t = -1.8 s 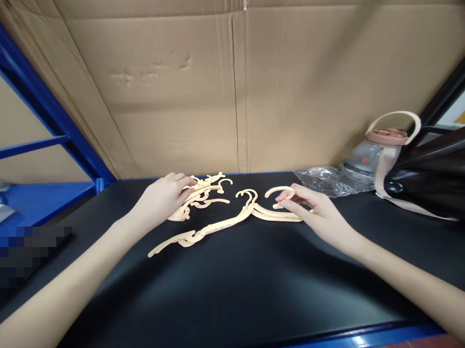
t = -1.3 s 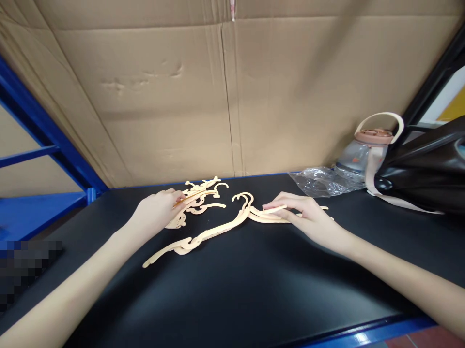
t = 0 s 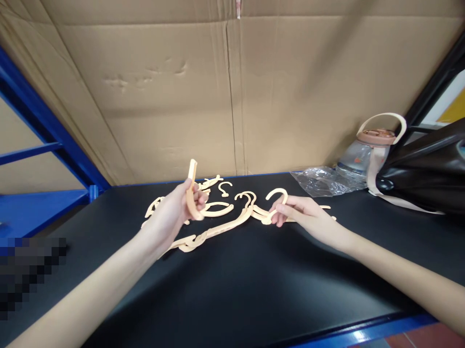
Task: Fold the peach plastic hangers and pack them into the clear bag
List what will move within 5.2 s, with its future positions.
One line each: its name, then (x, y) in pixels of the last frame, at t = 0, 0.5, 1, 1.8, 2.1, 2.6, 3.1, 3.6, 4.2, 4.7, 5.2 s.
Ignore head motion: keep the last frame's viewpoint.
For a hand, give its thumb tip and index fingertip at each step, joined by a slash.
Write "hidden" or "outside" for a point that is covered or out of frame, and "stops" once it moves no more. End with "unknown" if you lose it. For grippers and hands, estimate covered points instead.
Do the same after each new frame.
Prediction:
peach plastic hanger hook: (278, 200) (262, 198) (268, 198) (265, 205) (270, 203) (258, 219) (256, 216) (263, 220) (262, 220) (260, 224) (263, 220)
curved peach hanger arm: (191, 193) (223, 207) (223, 205) (224, 201) (227, 208) (234, 216) (236, 215) (223, 216) (226, 221) stops
left hand: (197, 182)/(199, 193) (242, 215)/(242, 210) (238, 210)/(241, 212) (244, 216)/(250, 216) (248, 221)/(252, 220) (250, 230)/(251, 229) (251, 228)/(251, 228) (248, 225)/(239, 224) (253, 230)/(252, 228) stops
right hand: (277, 207)/(272, 218) (262, 203)/(261, 210) (267, 205)/(267, 211) (266, 216)/(271, 221) (269, 213)/(276, 218) (262, 226)/(267, 232) (256, 229)/(263, 233) (253, 238)/(253, 234) (253, 241)/(257, 238) (254, 241)/(257, 241) (255, 233)/(260, 236)

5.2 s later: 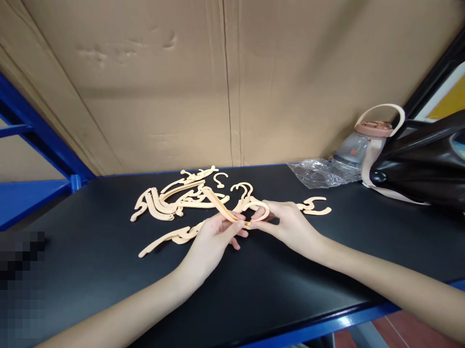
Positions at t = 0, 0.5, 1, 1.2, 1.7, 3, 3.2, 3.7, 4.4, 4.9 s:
peach plastic hanger hook: (259, 211) (260, 196) (262, 194) (250, 198) (271, 186) (250, 224) (243, 238) (243, 238) (249, 230) (245, 201)
curved peach hanger arm: (222, 209) (221, 204) (217, 202) (224, 205) (221, 196) (207, 268) (201, 273) hidden hidden (213, 264)
curved peach hanger arm: hidden hidden hidden hidden hidden (210, 169) (223, 190) (286, 220) (285, 216) (268, 223)
left hand: (248, 220)/(247, 220) (247, 221)/(244, 216) (248, 216)/(239, 215) (253, 223)/(245, 222) (206, 182)/(210, 181) (209, 184)/(208, 187) (229, 194)/(231, 194) (248, 260)/(226, 248) (242, 242)/(234, 249) (247, 222)/(250, 231)
right hand: (251, 224)/(256, 227) (257, 209)/(256, 217) (254, 216)/(250, 211) (257, 214)/(255, 213) (266, 197)/(265, 201) (253, 226)/(244, 199) (256, 219)/(244, 200) (275, 186)/(259, 177) (272, 199)/(255, 189) (259, 240)/(251, 228)

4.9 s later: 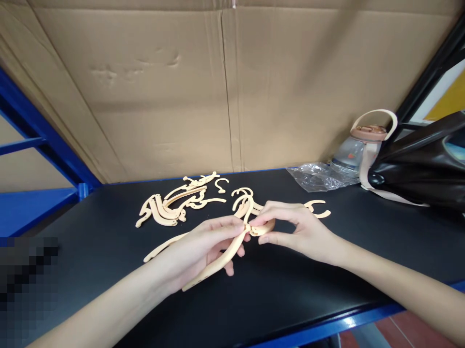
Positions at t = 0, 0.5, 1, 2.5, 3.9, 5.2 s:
peach plastic hanger hook: (246, 205) (241, 202) (249, 207) (247, 210) (247, 192) (246, 197)
curved peach hanger arm: (217, 264) (224, 259) hidden (209, 249) (226, 239) (220, 239)
curved peach hanger arm: (267, 226) (276, 213) (275, 215) (272, 229) (270, 219) (281, 223)
notched peach hanger end piece: hidden hidden hidden hidden (188, 198) (211, 200)
left hand: (247, 225)/(251, 234) (255, 230)/(256, 237) (255, 236)/(257, 238) (248, 233)/(251, 240) (191, 202)/(188, 202) (213, 196)/(211, 191)
right hand: (259, 242)/(251, 231) (262, 232)/(262, 235) (261, 236)/(260, 239) (253, 236)/(260, 236) (261, 224)/(269, 231) (220, 241)/(223, 241)

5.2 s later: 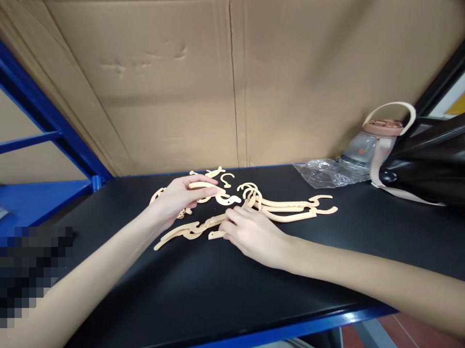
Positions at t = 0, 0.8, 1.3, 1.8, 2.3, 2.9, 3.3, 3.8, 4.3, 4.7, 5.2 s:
peach plastic hanger hook: (251, 191) hidden hidden (298, 188) (307, 178) (306, 179) (303, 180) (310, 187) (316, 187) (303, 201) (302, 201)
curved peach hanger arm: (225, 231) (260, 213) (258, 217) (256, 218) (261, 209) (261, 211) (260, 213) (262, 212) (264, 211) (250, 205) (250, 204)
curved peach hanger arm: (286, 217) (323, 221) (298, 197) (312, 216) (316, 210) (313, 206) (318, 216) (319, 217) (323, 219) (317, 220) (313, 218)
notched peach hanger end piece: (217, 193) (216, 188) (230, 188) (213, 184) (216, 184) (223, 189) (223, 189) (217, 204) (215, 198) (214, 175) (212, 169)
left hand: (218, 190)/(216, 185) (223, 181)/(229, 189) (243, 206)/(240, 210) (227, 187)/(227, 191) (234, 201)/(233, 202) (240, 211)/(238, 214) (240, 210)/(237, 214) (244, 217)/(241, 222) (241, 209)/(238, 214) (217, 181)/(224, 185) (210, 199)/(206, 197)
right hand: (225, 233)/(228, 234) (245, 215)/(248, 218) (241, 223)/(245, 225) (239, 223)/(246, 221) (245, 216)/(251, 216) (245, 223)/(249, 221) (244, 221)/(250, 222) (242, 222)/(245, 221) (244, 214)/(252, 214) (247, 209)/(240, 198) (247, 208)/(240, 196)

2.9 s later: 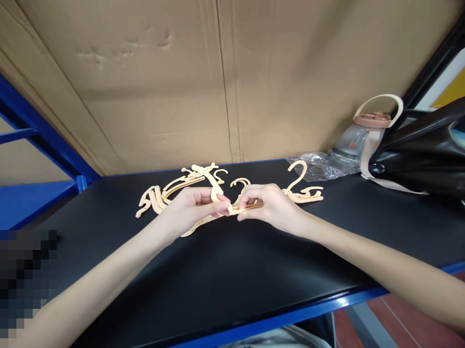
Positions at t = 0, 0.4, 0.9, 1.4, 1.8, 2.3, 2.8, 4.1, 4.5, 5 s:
peach plastic hanger hook: (297, 172) (295, 173) (302, 181) (307, 180) (295, 195) (294, 194) (286, 193) hidden hidden (239, 190)
curved peach hanger arm: (254, 206) (253, 207) (255, 207) (256, 206) (243, 200) (243, 199) (241, 202) (209, 222) stops
curved peach hanger arm: (304, 199) (310, 208) (311, 210) (314, 211) (309, 212) (304, 211) (304, 213) (261, 223) (266, 222) (271, 220)
notched peach hanger end piece: (214, 185) (214, 184) (207, 200) (206, 194) (204, 171) (201, 164) (199, 184) hidden (167, 220) (153, 213)
notched peach hanger end piece: hidden hidden hidden hidden (203, 197) (200, 194) hidden (217, 163) (286, 210) (290, 170)
left hand: (232, 207)/(231, 210) (233, 206)/(229, 209) (236, 212)/(234, 217) (233, 204)/(231, 210) (207, 177)/(216, 181) (203, 196)/(199, 194) unknown
right hand: (238, 219)/(242, 216) (237, 217)/(243, 217) (235, 218)/(239, 217) (237, 209)/(245, 210) (240, 204)/(232, 193) (240, 203)/(232, 192) (238, 206)/(229, 198) (225, 179)/(222, 198) (282, 214)/(269, 208) (287, 173)/(283, 174)

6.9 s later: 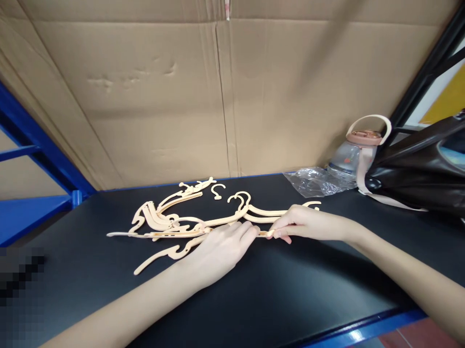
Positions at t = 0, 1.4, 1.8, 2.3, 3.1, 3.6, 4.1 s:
peach plastic hanger hook: (190, 222) (193, 219) (189, 219) (186, 217) (237, 185) (236, 192) (234, 195)
curved peach hanger arm: (174, 234) (174, 231) (165, 242) (163, 241) (218, 222) (218, 223) (218, 226)
curved peach hanger arm: (243, 233) (243, 235) (239, 231) (241, 223) (274, 201) (267, 211) (265, 210)
notched peach hanger end piece: (129, 234) (132, 229) (112, 246) (109, 247) (173, 232) hidden hidden
notched peach hanger end piece: (280, 229) (274, 233) (273, 227) (288, 213) (314, 200) (305, 213) (299, 207)
left hand: (240, 238)/(254, 240) (232, 242)/(250, 244) (237, 238)/(249, 239) (239, 230)/(251, 223) (286, 312)/(304, 284) (205, 244)/(207, 219) (201, 234)/(202, 239)
right hand: (275, 236)/(285, 248) (273, 234)/(269, 242) (266, 229)/(266, 233) (273, 219)/(277, 228) (308, 196)/(318, 205) (299, 207)/(307, 214) (288, 210)/(289, 209)

